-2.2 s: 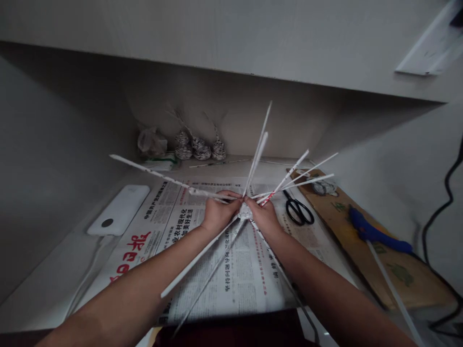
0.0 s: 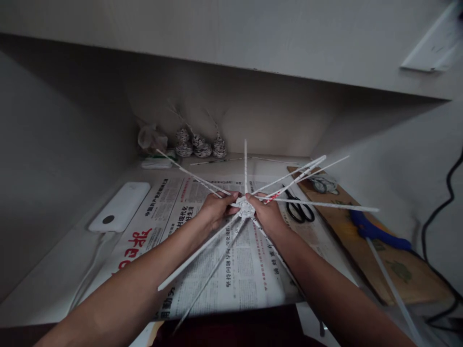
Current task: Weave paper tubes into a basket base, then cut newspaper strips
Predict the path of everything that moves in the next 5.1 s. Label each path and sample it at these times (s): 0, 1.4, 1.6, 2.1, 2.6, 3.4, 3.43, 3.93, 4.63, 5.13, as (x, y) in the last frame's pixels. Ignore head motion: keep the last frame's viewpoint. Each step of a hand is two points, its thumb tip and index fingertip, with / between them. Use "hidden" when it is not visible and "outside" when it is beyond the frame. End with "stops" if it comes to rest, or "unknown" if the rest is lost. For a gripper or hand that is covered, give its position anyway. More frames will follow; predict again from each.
woven paper-tube base with spokes: (245, 207) (245, 208) (245, 209) (247, 206) (251, 202) (246, 209) (246, 208) (246, 205) (247, 208) (258, 196)
left hand: (241, 194)/(239, 195) (244, 204)/(239, 196) (244, 204)/(240, 195) (244, 200)/(241, 195) (244, 206)/(242, 194) (248, 203)/(242, 198) (248, 203)/(242, 198) (245, 197)/(240, 197) stops
right hand: (246, 194)/(247, 201) (244, 196)/(244, 201) (244, 197)/(244, 202) (248, 195)/(247, 201) (253, 191)/(252, 198) (244, 198)/(243, 201) (244, 198)/(243, 201) (246, 193)/(244, 199) (244, 195)/(243, 200) (257, 187)/(259, 194)

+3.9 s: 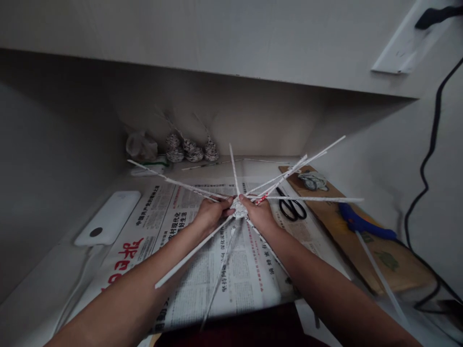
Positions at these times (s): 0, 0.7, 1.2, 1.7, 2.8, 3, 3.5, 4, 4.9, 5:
woven paper-tube base with spokes: (239, 207) (239, 210) (250, 197) (249, 193) (241, 203) (240, 205) (236, 211) stops
left hand: (237, 200)/(233, 199) (237, 200)/(231, 200) (237, 196)/(241, 200) (255, 225)/(266, 213) (225, 190)/(223, 188) (226, 188)/(224, 189) (234, 198)/(227, 200) (234, 197)/(227, 199) (238, 208)/(228, 206) (238, 206)/(227, 206)
right hand: (239, 195)/(238, 201) (236, 197)/(236, 202) (249, 188)/(251, 195) (247, 184)/(251, 192) (238, 194)/(238, 198) (236, 197)/(236, 201) (232, 203)/(235, 207) (232, 202)/(234, 199) (233, 204)/(235, 204) (235, 205)/(235, 203)

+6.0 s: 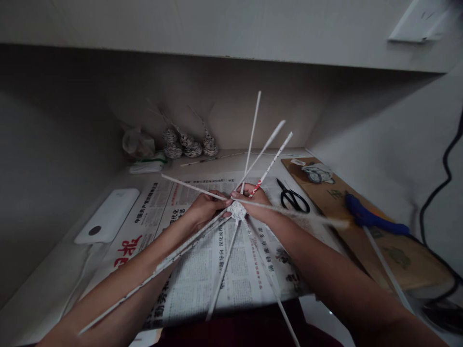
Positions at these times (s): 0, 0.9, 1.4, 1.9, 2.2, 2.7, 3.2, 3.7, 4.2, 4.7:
right hand: (231, 195)/(234, 196) (231, 193)/(234, 194) (230, 199)/(232, 196) (231, 196)/(234, 195) (237, 198)/(234, 193) (230, 196)/(238, 195) (230, 194)/(235, 193) (232, 197)/(237, 197) (232, 191)/(239, 194) (235, 185)/(239, 190)

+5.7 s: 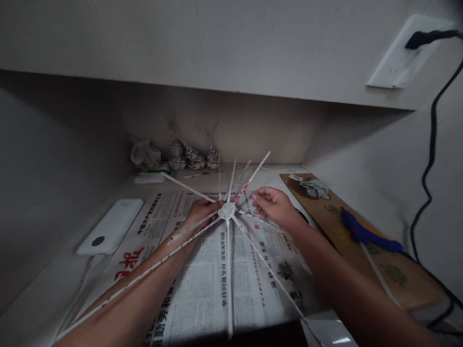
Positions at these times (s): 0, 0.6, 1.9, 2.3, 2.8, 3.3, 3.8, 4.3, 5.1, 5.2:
woven paper-tube base with spokes: (227, 210) (228, 211) (235, 220) (235, 219) (236, 219) (237, 221) (236, 223) (239, 220) stops
left hand: (228, 202)/(225, 204) (229, 202)/(224, 203) (235, 210)/(228, 210) (234, 211)/(228, 211) (237, 211)/(231, 211) (236, 213)/(228, 213) (237, 215)/(230, 214) (238, 209)/(236, 204) (238, 214)/(233, 207) (237, 211)/(231, 208)
right hand: (247, 196)/(252, 200) (228, 202)/(234, 206) (233, 208)/(238, 211) (233, 209)/(239, 211) (235, 208)/(237, 208) (233, 209)/(237, 209) (233, 211)/(238, 212) (237, 207)/(239, 209) (236, 203)/(238, 209) (237, 203)/(239, 207)

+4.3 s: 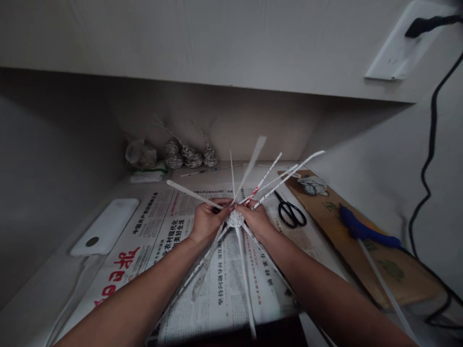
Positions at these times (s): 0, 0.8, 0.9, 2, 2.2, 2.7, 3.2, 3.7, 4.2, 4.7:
woven paper-tube base with spokes: (236, 218) (234, 217) (235, 215) (231, 217) (232, 218) (231, 221) (232, 216) (229, 216) (223, 206) (226, 208)
left hand: (235, 207)/(232, 202) (234, 212)/(229, 205) (233, 209)/(228, 206) (234, 209)/(228, 208) (234, 209)/(229, 208) (235, 213)/(230, 211) (234, 204)/(229, 208) (229, 205)/(226, 208) (223, 197)/(218, 200) unknown

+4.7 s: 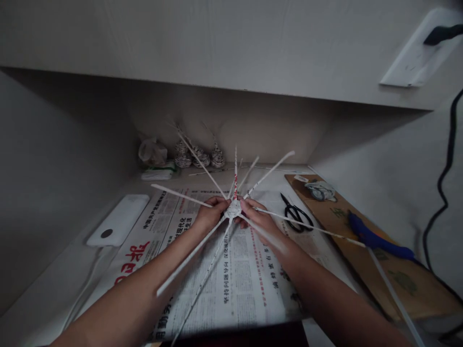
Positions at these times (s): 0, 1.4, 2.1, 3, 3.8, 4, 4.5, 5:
woven paper-tube base with spokes: (234, 208) (239, 218) (254, 208) (243, 221) (243, 220) (243, 220) (240, 218) (240, 218)
right hand: (239, 202)/(235, 204) (238, 204)/(239, 208) (252, 197)/(255, 201) (240, 208)/(242, 211) stops

